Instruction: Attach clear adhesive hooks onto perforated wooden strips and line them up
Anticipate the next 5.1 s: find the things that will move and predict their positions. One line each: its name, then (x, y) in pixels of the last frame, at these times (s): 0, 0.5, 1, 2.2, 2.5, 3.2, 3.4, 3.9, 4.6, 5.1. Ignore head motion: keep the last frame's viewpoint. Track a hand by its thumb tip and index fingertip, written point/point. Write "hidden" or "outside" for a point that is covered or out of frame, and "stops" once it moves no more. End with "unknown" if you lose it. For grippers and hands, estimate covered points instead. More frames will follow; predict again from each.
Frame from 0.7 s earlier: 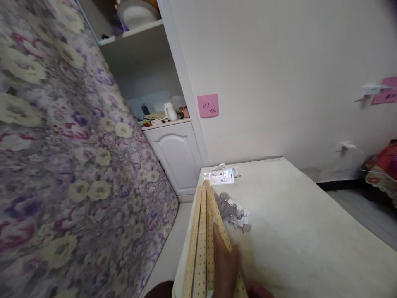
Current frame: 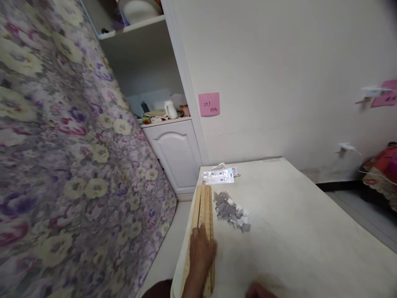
perforated wooden strip: (208, 225) (211, 224) (220, 256) stops
left hand: (209, 239)/(203, 223) (210, 238)/(203, 224) (240, 276)/(241, 259) (243, 276)/(248, 268) (243, 275)/(248, 268) (243, 278)/(248, 272) (243, 278)/(248, 273) (242, 279)/(247, 272) (243, 279)/(248, 273) (242, 279)/(248, 275)

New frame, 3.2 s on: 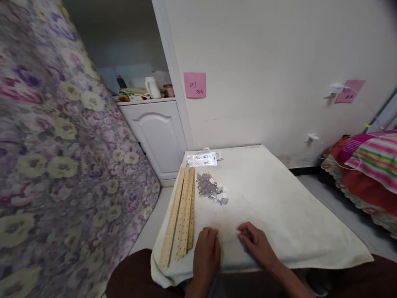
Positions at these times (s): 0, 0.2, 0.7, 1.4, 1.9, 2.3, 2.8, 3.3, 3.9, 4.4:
left hand: (216, 239)/(221, 235) (216, 239)/(220, 236) (215, 240)/(220, 235) (216, 240)/(220, 235) (215, 240)/(220, 237) (214, 241)/(219, 236) (215, 241)/(219, 236) (214, 241)/(218, 235) (223, 244)/(225, 245) (192, 194)/(214, 204)
right hand: (240, 234)/(239, 233) (240, 234)/(239, 233) (239, 236)/(237, 235) (240, 237)/(238, 237) (240, 238)/(238, 237) (239, 237)/(238, 237) (239, 238)/(237, 237) (239, 239)/(238, 239) (237, 240)/(237, 242) (256, 181)/(243, 211)

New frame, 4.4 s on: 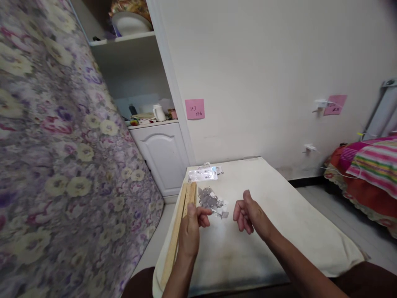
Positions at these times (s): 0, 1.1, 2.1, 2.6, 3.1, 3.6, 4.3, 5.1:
perforated wooden strip: (190, 209) (190, 209) (193, 223) (236, 214) (237, 233) (239, 241) (248, 235) (248, 232)
pale perforated wooden strip: (176, 232) (176, 232) (176, 232) (176, 232) (176, 228) (175, 224) (175, 226) (172, 230)
pale perforated wooden strip: (185, 211) (185, 211) (185, 211) (185, 211) (183, 224) (180, 221) (180, 222) (180, 227)
darker perforated wooden strip: (195, 204) (195, 204) (195, 204) (195, 204) (191, 220) (189, 218) (189, 218) (188, 224)
left hand: (191, 206)/(212, 215) (193, 201)/(204, 214) (194, 247)/(193, 249) (249, 287)/(238, 257) (193, 255)/(181, 239) (185, 255)/(179, 238) (187, 251)/(180, 236) (209, 234)/(202, 221)
right hand: (246, 192)/(236, 220) (248, 188)/(241, 215) (225, 258)/(222, 251) (236, 244)/(234, 235) (261, 268)/(258, 269) (270, 275)/(254, 250) (271, 247)/(260, 233) (266, 236)/(262, 232)

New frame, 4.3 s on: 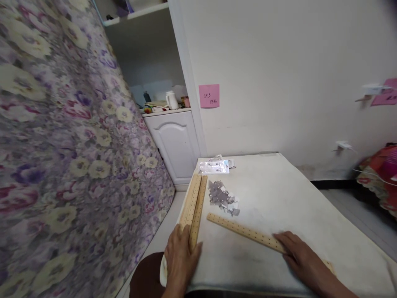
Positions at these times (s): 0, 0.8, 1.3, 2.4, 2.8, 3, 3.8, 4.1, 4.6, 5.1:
perforated wooden strip: (263, 238) (267, 241) (267, 242) (259, 250) stops
clear adhesive hook: hidden hidden (235, 210) (232, 210) (231, 211) (228, 216) (219, 224) (217, 223) (215, 220) (212, 217)
left hand: (195, 242)/(188, 227) (218, 229)/(211, 214) (217, 228)/(211, 214) (216, 227)/(211, 214) (214, 229)/(212, 215) (214, 230)/(214, 217) (217, 232)/(219, 233) (214, 229)/(214, 231) (212, 225)/(212, 225) (210, 221)/(211, 220)
right hand: (288, 254)/(275, 237) (283, 242)/(278, 236) (271, 248)/(269, 244) (234, 216)/(233, 215) (232, 215)/(233, 218) (229, 219)/(230, 223) (218, 231)/(220, 233) (228, 222)/(229, 221) (219, 218)/(218, 217) (217, 214)/(215, 213)

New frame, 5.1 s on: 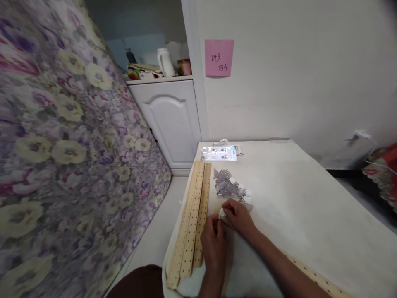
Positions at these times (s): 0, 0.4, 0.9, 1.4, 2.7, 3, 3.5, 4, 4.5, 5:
left hand: (220, 220)/(221, 219) (220, 219)/(221, 218) (219, 219)/(221, 219) (220, 219)/(222, 220) (218, 223)/(218, 216) (217, 221)/(220, 217) (218, 221)/(219, 217) (218, 222)/(221, 221) (217, 223)/(219, 219) (235, 241)/(238, 239)
right hand: (227, 210)/(223, 209) (227, 211)/(223, 210) (226, 211)/(224, 209) (223, 213)/(224, 211) (226, 210)/(224, 210) (228, 208)/(225, 209) (223, 211)/(225, 208) (223, 212)/(225, 209) (226, 209)/(226, 209) (259, 202)/(258, 204)

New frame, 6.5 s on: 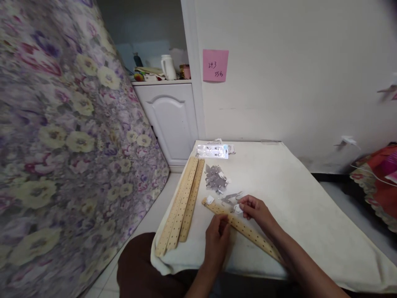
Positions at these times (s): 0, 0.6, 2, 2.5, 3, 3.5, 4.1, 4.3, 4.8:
clear adhesive hook: (238, 209) (223, 211) stops
left hand: (228, 225)/(229, 219) (220, 219)/(221, 220) (218, 217)/(220, 219) (218, 217)/(220, 219) (217, 218)/(219, 220) (218, 218)/(218, 219) (216, 215)/(214, 227) stops
right hand: (240, 206)/(240, 206) (226, 206)/(222, 206) (224, 207)/(222, 207) (222, 209)/(222, 207) (222, 209)/(222, 207) (225, 206)/(223, 206) (234, 197)/(229, 196) (235, 194)/(231, 194) (233, 194)/(230, 195)

